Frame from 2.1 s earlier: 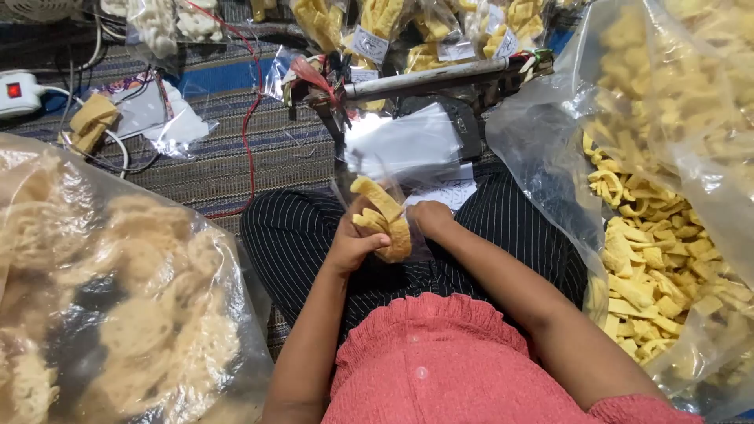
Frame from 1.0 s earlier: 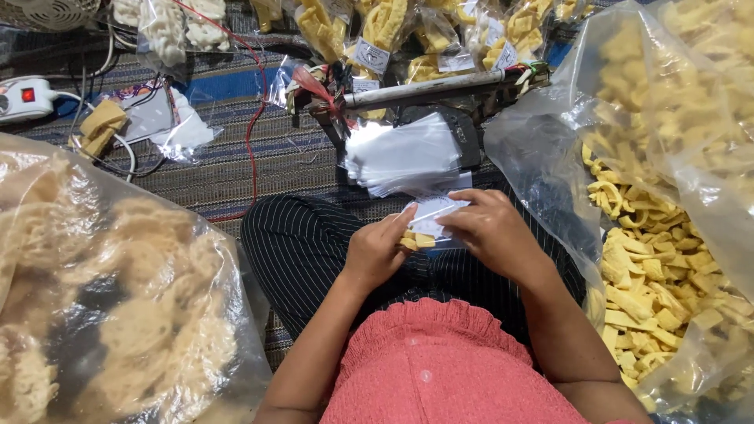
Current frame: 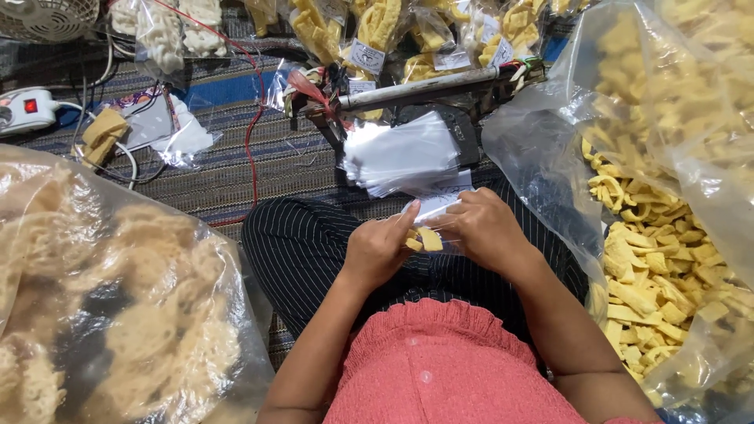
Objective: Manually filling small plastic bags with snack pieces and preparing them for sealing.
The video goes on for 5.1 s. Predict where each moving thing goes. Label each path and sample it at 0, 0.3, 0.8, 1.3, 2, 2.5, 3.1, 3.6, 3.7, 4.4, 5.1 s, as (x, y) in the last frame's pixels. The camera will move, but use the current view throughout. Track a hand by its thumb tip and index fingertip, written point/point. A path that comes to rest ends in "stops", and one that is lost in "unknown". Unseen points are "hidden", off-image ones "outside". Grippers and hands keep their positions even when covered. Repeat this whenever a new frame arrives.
small clear bag of yellow snacks: (424, 238) (414, 238) (411, 243) (408, 247) (420, 239) (452, 214) (426, 170) (435, 173) (442, 178) (433, 178) (423, 164)
white printed paper label: (436, 208) (434, 213) (437, 222) (433, 229) (444, 220) (455, 206) (424, 162) (440, 171) (440, 164) (434, 168) hidden
left hand: (414, 239)/(420, 201) (413, 260)/(411, 199) (416, 275)/(424, 211) (414, 272)/(423, 209) (434, 279)/(424, 206) (445, 262)/(442, 260) (403, 181)/(403, 189) (414, 203)/(408, 210) (411, 174)/(412, 191) (412, 184)/(409, 181) (385, 131)/(384, 133)
right hand: (439, 227)/(437, 228) (442, 220)/(444, 224) (452, 235)/(449, 232) (449, 226)/(461, 233) (467, 235)/(463, 224) (484, 261)/(483, 260) (470, 173)/(455, 153) (489, 188)/(492, 194) (477, 164)/(473, 172) (451, 170)/(451, 171) (450, 115)/(449, 120)

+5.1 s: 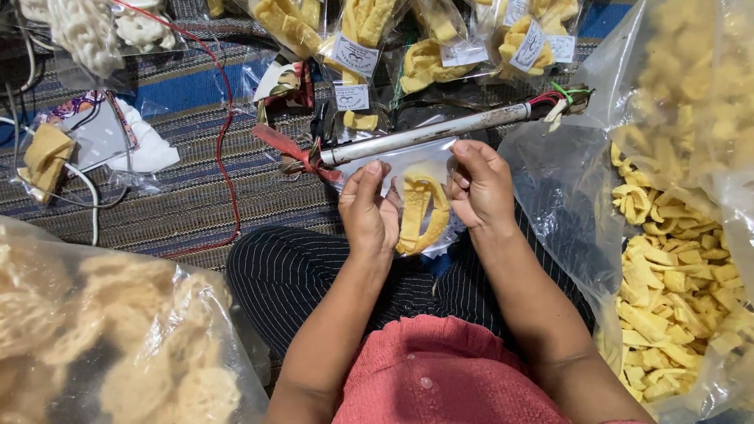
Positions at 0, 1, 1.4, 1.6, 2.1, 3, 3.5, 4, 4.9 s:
small clear bag of yellow snacks: (421, 206) (418, 250) (390, 281) (412, 312) hidden hidden hidden hidden hidden
small clear plastic bag: hidden hidden hidden hidden hidden hidden (397, 159) (400, 159) (411, 294)
left hand: (377, 166)/(376, 167) (411, 256)/(405, 261) (401, 284)/(342, 222) (337, 255)/(312, 216) (348, 234)/(351, 216) (401, 177)/(389, 178) (399, 176)/(386, 176) (398, 166)/(391, 170) (403, 264)/(405, 267)
right hand: (456, 146)/(455, 152) (410, 239)/(417, 243) (388, 301)/(398, 253) (421, 327)/(403, 274) (413, 317)/(402, 277) (428, 334)/(416, 307) (427, 324)/(416, 300) (428, 317)/(419, 294) (433, 284)/(419, 258)

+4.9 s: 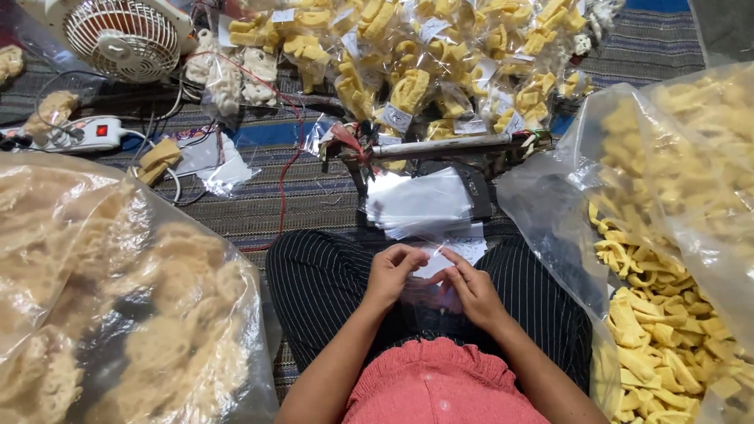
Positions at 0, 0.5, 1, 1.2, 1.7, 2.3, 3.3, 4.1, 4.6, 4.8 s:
small clear plastic bag: (429, 280) (380, 258) (424, 286) (437, 292) (455, 299) (464, 291) (464, 270) (448, 271) (444, 271) (437, 279)
handful of yellow snack pieces: hidden hidden hidden hidden hidden hidden (507, 248) (462, 244) (448, 265) (437, 277)
left hand: (424, 253)/(425, 258) (358, 235)/(371, 237) (435, 273)/(429, 271) (441, 283)/(435, 277) (445, 303)/(450, 298) (449, 293)/(451, 291) (465, 278)/(462, 276) (450, 267)/(449, 268) (455, 282)/(454, 283) (440, 293)/(451, 279)
right hand: (448, 270)/(437, 249) (476, 198)/(465, 199) (443, 285)/(430, 275) (451, 292)/(448, 284) (474, 321)/(468, 310) (591, 322)/(628, 286) (506, 231)/(518, 219) (451, 234)/(460, 223) (451, 252)/(449, 235) (444, 276)/(438, 261)

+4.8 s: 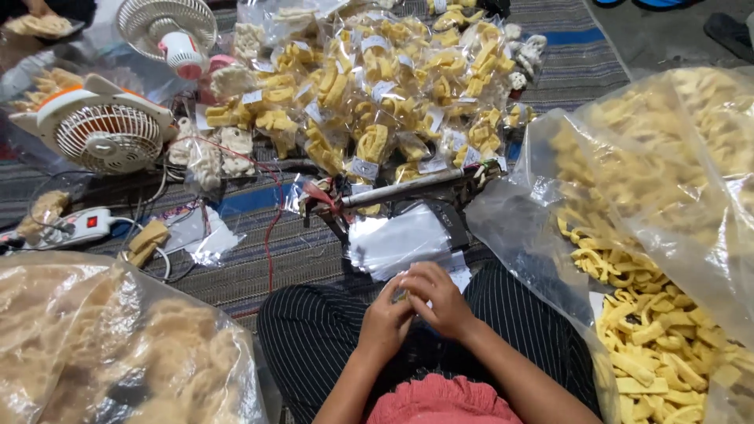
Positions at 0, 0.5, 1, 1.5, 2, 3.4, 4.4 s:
small clear plastic bag: (406, 302) (426, 323) (417, 321) (418, 316) (387, 279) (399, 287) (305, 286)
handful of yellow snack pieces: (406, 299) (412, 312) (417, 325) (416, 320) (386, 285) (397, 294) (315, 290)
left hand: (413, 314)/(420, 299) (425, 332)/(425, 329) (428, 352)/(416, 298) (422, 343)/(424, 308) (402, 297)/(382, 272) (413, 312)/(402, 280) (322, 286)/(306, 262)
right hand: (412, 297)/(403, 284) (440, 341)/(425, 319) (436, 328)/(439, 326) (434, 299)/(442, 301) (424, 325)/(417, 315) (424, 324)/(424, 313) (429, 279)/(419, 273)

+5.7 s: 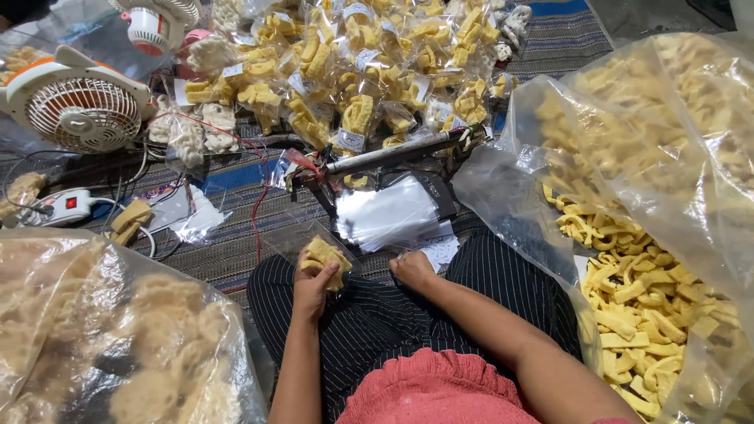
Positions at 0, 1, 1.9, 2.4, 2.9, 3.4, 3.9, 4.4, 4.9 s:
small clear plastic bag: (316, 254) (332, 257) (427, 286) (428, 285) (429, 284) (428, 285) (426, 283) (428, 282) (432, 287)
handful of yellow snack pieces: (324, 260) (338, 265) (426, 288) (427, 286) (428, 286) (427, 286) (425, 285) (425, 285) (430, 291)
white printed paper label: hidden hidden (444, 273) (443, 271) (445, 272) (445, 272) (447, 273) (451, 261) (458, 254)
left hand: (338, 263)/(318, 242) (363, 282)/(329, 242) unknown
right hand: (402, 264)/(403, 262) (407, 253)/(408, 247) (444, 278)/(435, 268) (444, 277)/(435, 268) (446, 278)/(435, 267) (445, 279)/(434, 268) (448, 278)/(438, 271) (440, 267)/(439, 263) (447, 257)/(449, 251)

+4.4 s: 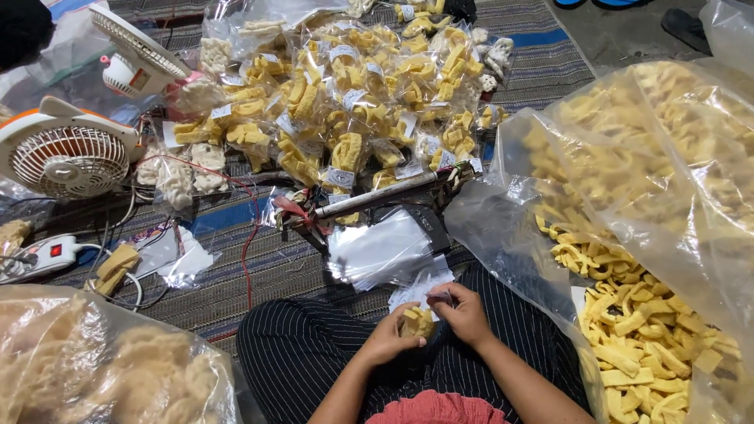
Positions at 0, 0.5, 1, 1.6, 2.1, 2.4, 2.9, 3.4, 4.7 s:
small clear plastic bag: (419, 320) (424, 325) (422, 323) (415, 302) (440, 332) (439, 329) (441, 281) (425, 280) (412, 254)
handful of yellow snack pieces: (417, 323) (422, 330) (419, 327) (412, 312) (433, 339) (432, 337) (432, 294) (414, 290) (400, 259)
white printed paper label: (442, 298) (449, 291) (450, 291) (496, 274) (458, 295) (482, 274) (470, 211) (452, 251) (446, 242)
left hand: (420, 345)/(419, 302) (421, 351)/(419, 304) (417, 354)/(415, 302) (419, 341)/(415, 302) (429, 364)/(436, 331) (421, 360)/(432, 310) (439, 325)/(431, 269) (417, 315)/(415, 264) (382, 282)/(378, 256)
right hand: (431, 305)/(430, 301) (438, 293)/(440, 287) (441, 294)/(442, 288) (493, 275)/(495, 261) (468, 301)/(465, 292) (487, 278)/(478, 269) (474, 212)/(477, 206) (471, 258)/(468, 259) (449, 243)/(454, 253)

